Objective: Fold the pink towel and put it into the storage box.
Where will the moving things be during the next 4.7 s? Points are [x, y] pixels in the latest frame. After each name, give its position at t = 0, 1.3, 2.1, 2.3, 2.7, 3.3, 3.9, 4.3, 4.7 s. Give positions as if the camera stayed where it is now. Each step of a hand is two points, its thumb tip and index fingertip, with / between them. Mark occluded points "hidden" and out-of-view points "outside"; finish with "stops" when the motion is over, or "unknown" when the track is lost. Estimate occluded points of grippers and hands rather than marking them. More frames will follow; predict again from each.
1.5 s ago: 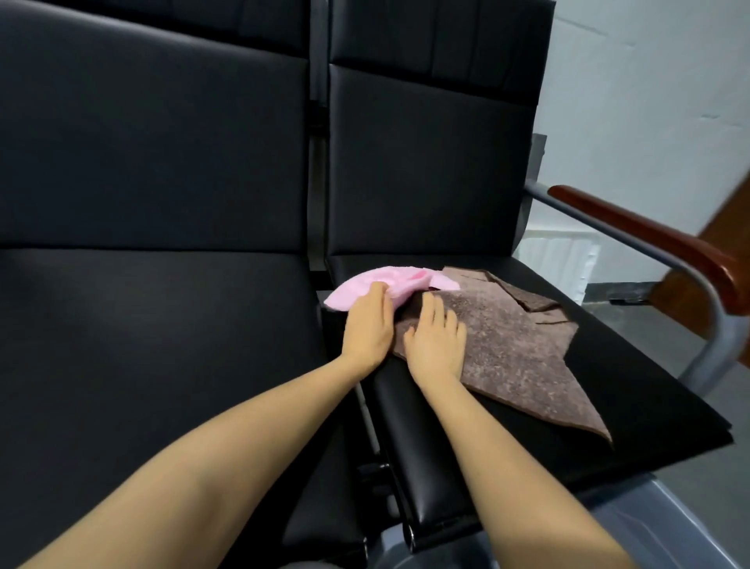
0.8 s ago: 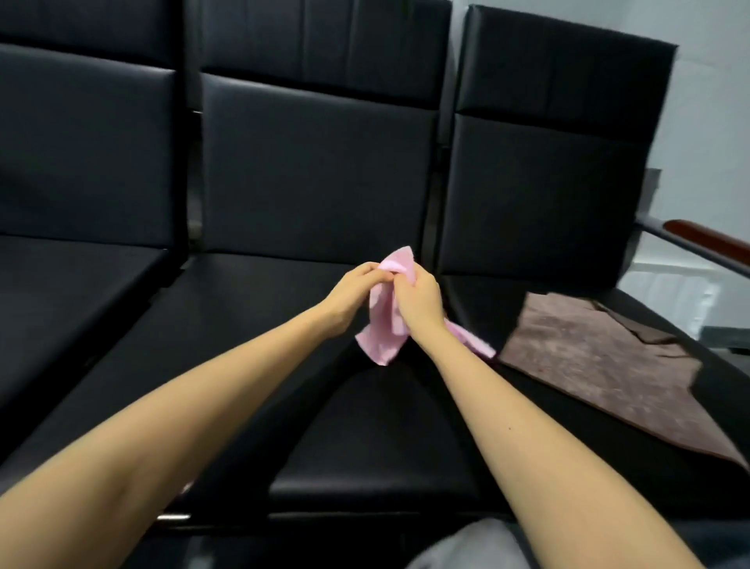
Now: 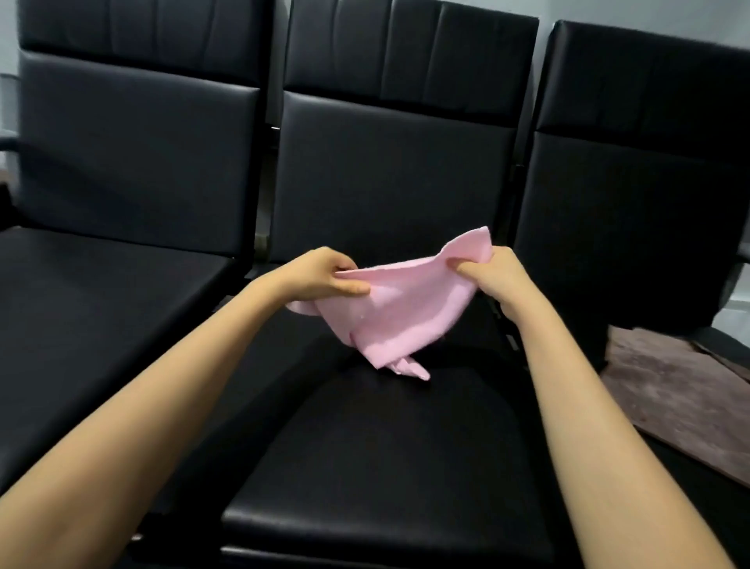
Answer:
pink towel: [401, 303] [374, 279] [367, 340] [371, 342] [375, 344] [374, 349] [367, 338] [368, 375] [369, 373]
left hand: [367, 289]/[358, 288] [285, 267]/[294, 278] [287, 301]/[282, 289] [337, 321]/[346, 305] [350, 358]/[365, 339] [349, 360]/[364, 340] [361, 356]/[353, 338] [327, 333]/[320, 340] [333, 355]/[327, 351]
right hand: [452, 261]/[448, 255] [463, 289]/[441, 278] [433, 318]/[443, 310] [430, 329]/[435, 330] [412, 342]/[422, 346] [399, 335]/[399, 341] [430, 312]/[426, 286] [414, 350]/[417, 360] [413, 358]/[410, 364]

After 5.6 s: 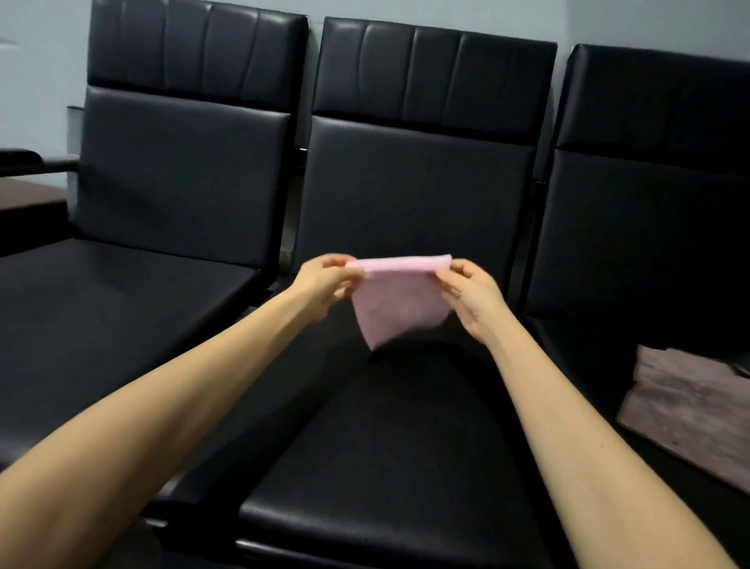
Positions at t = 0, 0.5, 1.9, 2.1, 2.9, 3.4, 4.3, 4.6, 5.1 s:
pink towel: [398, 293] [394, 349] [403, 353] [413, 350] [559, 386] outside outside outside outside
left hand: [362, 275]/[360, 264] [339, 357]/[346, 356] [381, 344]/[388, 338] [390, 338]/[401, 329] [532, 352]/[547, 349] outside outside outside outside
right hand: [434, 271]/[435, 266] [436, 370]/[447, 381] [420, 331]/[420, 334] [438, 329]/[434, 331] [609, 359]/[588, 363] outside outside outside outside

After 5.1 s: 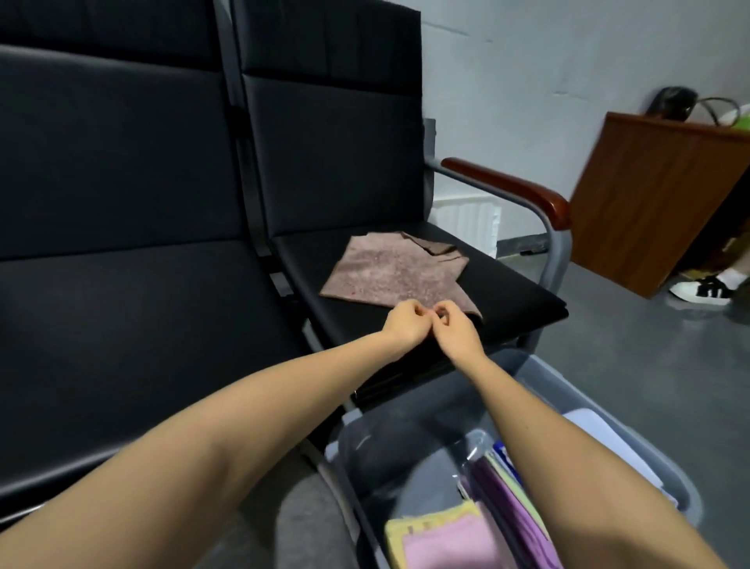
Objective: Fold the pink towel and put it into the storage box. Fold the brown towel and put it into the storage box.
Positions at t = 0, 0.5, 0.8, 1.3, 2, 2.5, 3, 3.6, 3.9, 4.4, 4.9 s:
brown towel: [396, 273] [384, 277] [371, 279] [349, 287] [285, 251] [202, 247] [137, 256] [152, 316] [142, 317] [144, 323] [144, 333]
left hand: [423, 317]/[424, 318] [392, 310]/[379, 300] [352, 307]/[352, 295] [318, 320]/[321, 304] [233, 250]/[213, 258] [53, 205]/[67, 185] outside/[3, 241] [25, 293]/[16, 303] [13, 302]/[6, 304] [104, 293]/[107, 275] [86, 304]/[62, 316]
right hand: [428, 313]/[432, 308] [414, 310]/[428, 293] [389, 306]/[401, 304] [384, 301]/[385, 278] [311, 261]/[308, 247] [227, 213]/[207, 208] [201, 243]/[191, 234] [215, 269]/[209, 268] [194, 263]/[203, 252] [138, 274]/[141, 256] [150, 287]/[156, 295]

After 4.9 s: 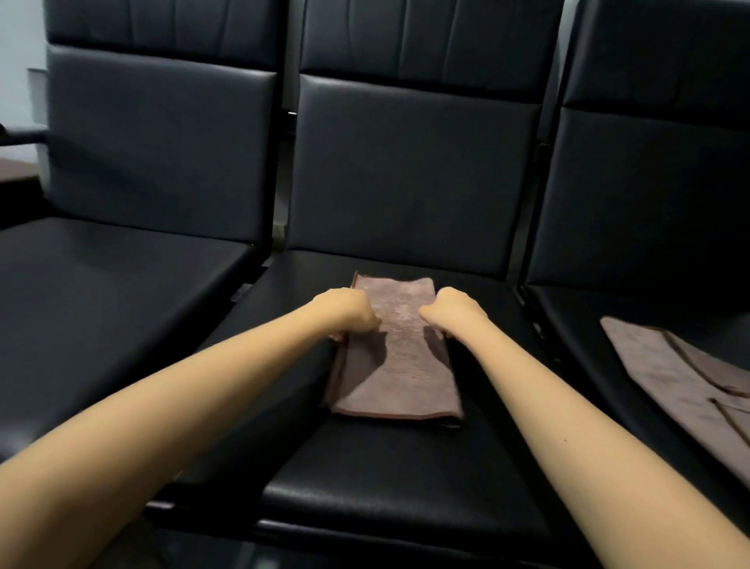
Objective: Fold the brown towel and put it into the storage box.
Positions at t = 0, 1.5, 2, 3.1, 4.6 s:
brown towel: [396, 350] [406, 354] [408, 243] [397, 333] outside
left hand: [382, 314]/[357, 317] [371, 340]/[354, 330] [366, 219]/[367, 219] [370, 321]/[347, 323] outside
right hand: [433, 314]/[435, 324] [437, 335]/[440, 336] [461, 226]/[455, 214] [422, 306]/[435, 316] outside

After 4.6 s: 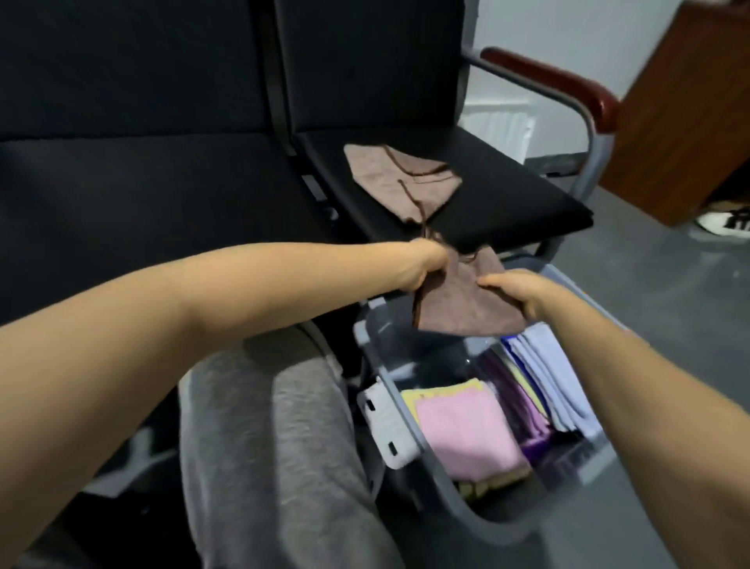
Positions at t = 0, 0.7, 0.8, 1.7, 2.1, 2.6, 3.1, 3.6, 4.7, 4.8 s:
brown towel: [464, 296] [460, 441] [455, 427] [455, 427] hidden hidden hidden hidden hidden hidden
brown towel: [402, 181] [402, 181] [402, 181] [402, 179] [390, 179] [256, 169] [197, 144] [171, 113] [204, 237] [208, 238]
left hand: [461, 272]/[452, 274] [460, 386]/[426, 382] [467, 376]/[433, 373] [414, 218]/[401, 209] [337, 178]/[346, 173] [179, 142]/[176, 124] [42, 76]/[51, 83] outside/[29, 36] [127, 195]/[122, 179] [172, 201]/[174, 176]
right hand: [471, 283]/[475, 290] [488, 402]/[508, 407] [486, 387]/[497, 394] [411, 215]/[406, 203] [375, 197]/[383, 189] [220, 103]/[248, 119] [219, 65]/[201, 59] [243, 71]/[216, 69] [237, 167]/[238, 160] [235, 176]/[236, 169]

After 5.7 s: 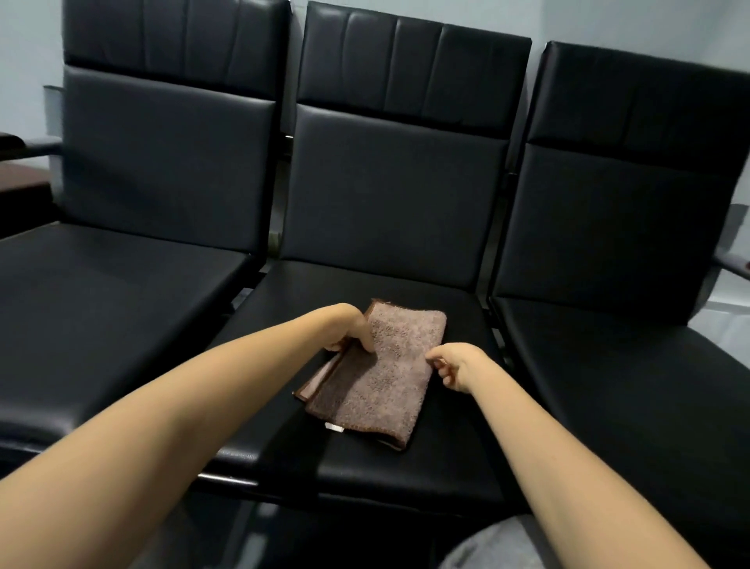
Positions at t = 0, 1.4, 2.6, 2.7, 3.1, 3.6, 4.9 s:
brown towel: [381, 373] [406, 252] [401, 347] [398, 347] [398, 349] [416, 350] [662, 499]
left hand: [368, 353]/[359, 346] [370, 264]/[375, 259] [370, 347]/[361, 351] [370, 333]/[359, 337] [379, 351]/[369, 347] [402, 332]/[401, 333] [641, 453]/[639, 439]
right hand: [425, 361]/[432, 361] [445, 301]/[435, 279] [428, 343]/[441, 347] [421, 346]/[440, 352] [408, 359]/[421, 357] [437, 339]/[442, 336] [707, 486]/[695, 486]

